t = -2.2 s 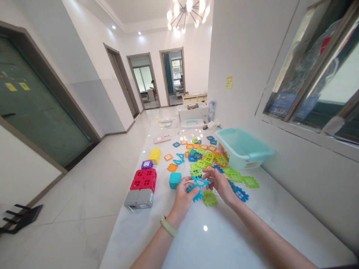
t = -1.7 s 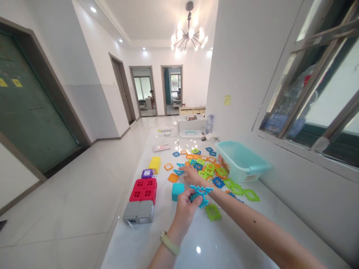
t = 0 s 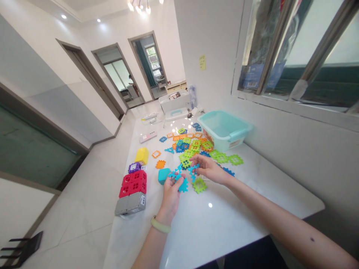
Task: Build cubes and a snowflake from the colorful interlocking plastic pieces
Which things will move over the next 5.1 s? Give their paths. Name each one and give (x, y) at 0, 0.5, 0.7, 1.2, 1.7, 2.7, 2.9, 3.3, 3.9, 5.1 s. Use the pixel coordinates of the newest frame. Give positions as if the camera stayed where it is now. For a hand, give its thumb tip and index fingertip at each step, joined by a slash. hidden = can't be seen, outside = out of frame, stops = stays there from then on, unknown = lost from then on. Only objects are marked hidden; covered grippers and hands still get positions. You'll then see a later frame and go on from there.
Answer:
turquoise snowflake assembly: (181, 182) (182, 181) (181, 181) (181, 179) (181, 179) (181, 180) (179, 177) (173, 176) (175, 177) (179, 183)
turquoise triangle piece: (193, 173) (191, 176) (191, 178) (190, 174) (190, 174) (189, 174) (189, 174) (183, 187) (184, 187) (184, 196)
left hand: (184, 177)/(178, 174) (184, 177)/(178, 173) (182, 177)/(177, 173) (182, 177)/(175, 173) (181, 177)/(174, 174) (181, 177)/(175, 173) (179, 175)/(172, 172) (171, 173)/(167, 170) (174, 173)/(167, 171) (177, 174)/(173, 171)
right hand: (194, 170)/(191, 162) (193, 172)/(189, 161) (193, 170)/(189, 161) (194, 171)/(191, 163) (194, 170)/(190, 164) (191, 171)/(189, 164) (191, 169)/(190, 163) (183, 180)/(184, 172) stops

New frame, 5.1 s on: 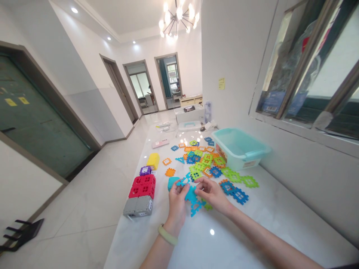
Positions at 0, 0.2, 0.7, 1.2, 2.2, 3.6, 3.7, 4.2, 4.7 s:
turquoise snowflake assembly: (190, 194) (190, 195) (189, 189) (181, 186) (192, 191) (190, 192) (189, 192) (193, 190) (199, 194)
turquoise triangle piece: (196, 208) (195, 209) (196, 205) (189, 200) (198, 208) (195, 207) (195, 206) (201, 201) (193, 207)
turquoise triangle piece: (181, 160) (181, 160) (181, 160) (178, 160) (198, 181) (200, 187) (200, 186) (205, 184) hidden
left hand: (189, 184)/(184, 181) (190, 184)/(182, 179) (195, 188)/(190, 182) (186, 183)/(184, 177) (197, 188)/(191, 183) (198, 190)/(190, 183) (197, 190)/(190, 184) (187, 187)/(190, 185) (184, 195)/(192, 185)
right hand: (194, 190)/(195, 185) (194, 190)/(195, 184) (196, 171)/(194, 170) (180, 165)/(178, 162) (200, 187)/(201, 180) (198, 193)/(198, 184) (197, 194)/(197, 185) (201, 189)/(201, 178) (204, 186)/(193, 175)

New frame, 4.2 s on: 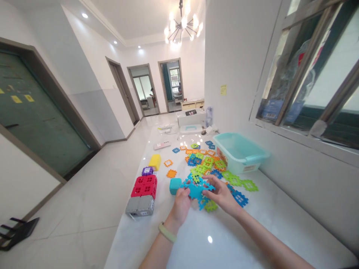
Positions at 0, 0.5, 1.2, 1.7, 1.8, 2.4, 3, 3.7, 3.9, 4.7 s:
turquoise snowflake assembly: (195, 191) (201, 195) (195, 196) (189, 190) (189, 190) (185, 188) (192, 187) (189, 185) (170, 175) (116, 179)
turquoise triangle piece: (203, 203) (196, 208) (191, 208) (189, 204) (189, 205) (189, 201) (195, 201) (193, 199) (172, 189) (122, 194)
turquoise triangle piece: hidden hidden (189, 159) (192, 159) (193, 160) (201, 178) (201, 180) (200, 180) (181, 170) (132, 170)
left hand: (190, 188)/(192, 186) (187, 194)/(195, 187) (194, 193)/(189, 189) (189, 189)/(186, 184) (189, 189)/(186, 183) (187, 184)/(182, 181) (193, 185)/(186, 183) (191, 185)/(183, 181) (172, 175)/(165, 173) (118, 178)/(108, 176)
right hand: (203, 191)/(202, 180) (206, 188)/(195, 177) (190, 155)/(188, 152) unknown

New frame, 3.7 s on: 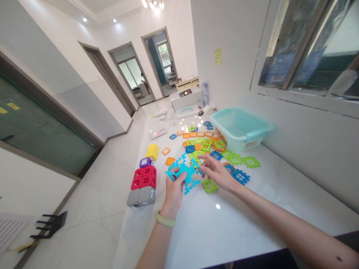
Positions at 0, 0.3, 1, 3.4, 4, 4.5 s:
turquoise snowflake assembly: (186, 172) (164, 165) (101, 181) (106, 239) (118, 161) (134, 157)
turquoise triangle piece: (190, 185) (168, 179) (111, 195) hidden hidden hidden
turquoise triangle piece: (196, 166) (175, 159) (118, 168) (118, 220) (127, 156) (142, 153)
turquoise cube: (174, 174) (174, 174) (174, 174) hidden (163, 152) (169, 151)
left hand: (187, 172)/(180, 169) (166, 165)/(159, 163) (101, 180)/(92, 179) (104, 237)/(97, 242) (117, 162)/(114, 162) (133, 157)/(132, 155)
right hand: (200, 168)/(197, 160) (202, 165)/(199, 159) (192, 183)/(190, 175) (162, 194)/(152, 188) (162, 156)/(159, 153) (155, 165)/(152, 163)

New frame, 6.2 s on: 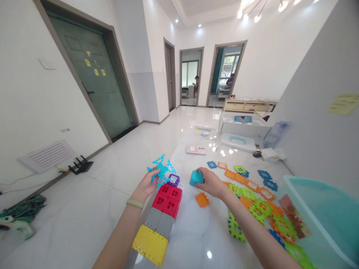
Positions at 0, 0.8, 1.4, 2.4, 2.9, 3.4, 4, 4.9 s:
turquoise snowflake assembly: (162, 170) (163, 173) (165, 174) stops
turquoise cube: (197, 178) (194, 185) (193, 189) (191, 189) (190, 189) hidden hidden hidden
right hand: (197, 186)/(196, 174) (184, 188)/(182, 186) (185, 186)/(181, 185) (182, 187)/(180, 181) (186, 179)/(180, 174) (182, 187)/(178, 172) (181, 186)/(177, 170) (179, 187)/(177, 176)

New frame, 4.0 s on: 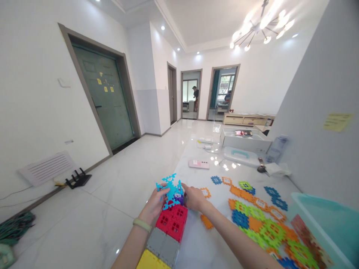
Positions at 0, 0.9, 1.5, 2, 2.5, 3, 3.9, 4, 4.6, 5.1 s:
turquoise snowflake assembly: (171, 191) (170, 189) (170, 189) (170, 189) (170, 189) (170, 190) (169, 190) (168, 189) (165, 187) (158, 185)
left hand: (170, 189)/(168, 184) (170, 189)/(168, 186) (170, 188)/(167, 186) (170, 188)/(166, 186) (170, 188)/(166, 185) (170, 189)/(166, 185) (169, 187)/(167, 185) (167, 185)/(165, 184) (163, 184)/(162, 184) (157, 182)/(154, 181)
right hand: (185, 202)/(181, 185) (184, 203)/(181, 190) (182, 207)/(182, 193) (183, 204)/(186, 201) (183, 205)/(185, 200) (185, 204)/(183, 193) (189, 194)/(182, 191) (188, 193)/(182, 191) (187, 195)/(182, 194) (188, 188)/(184, 188)

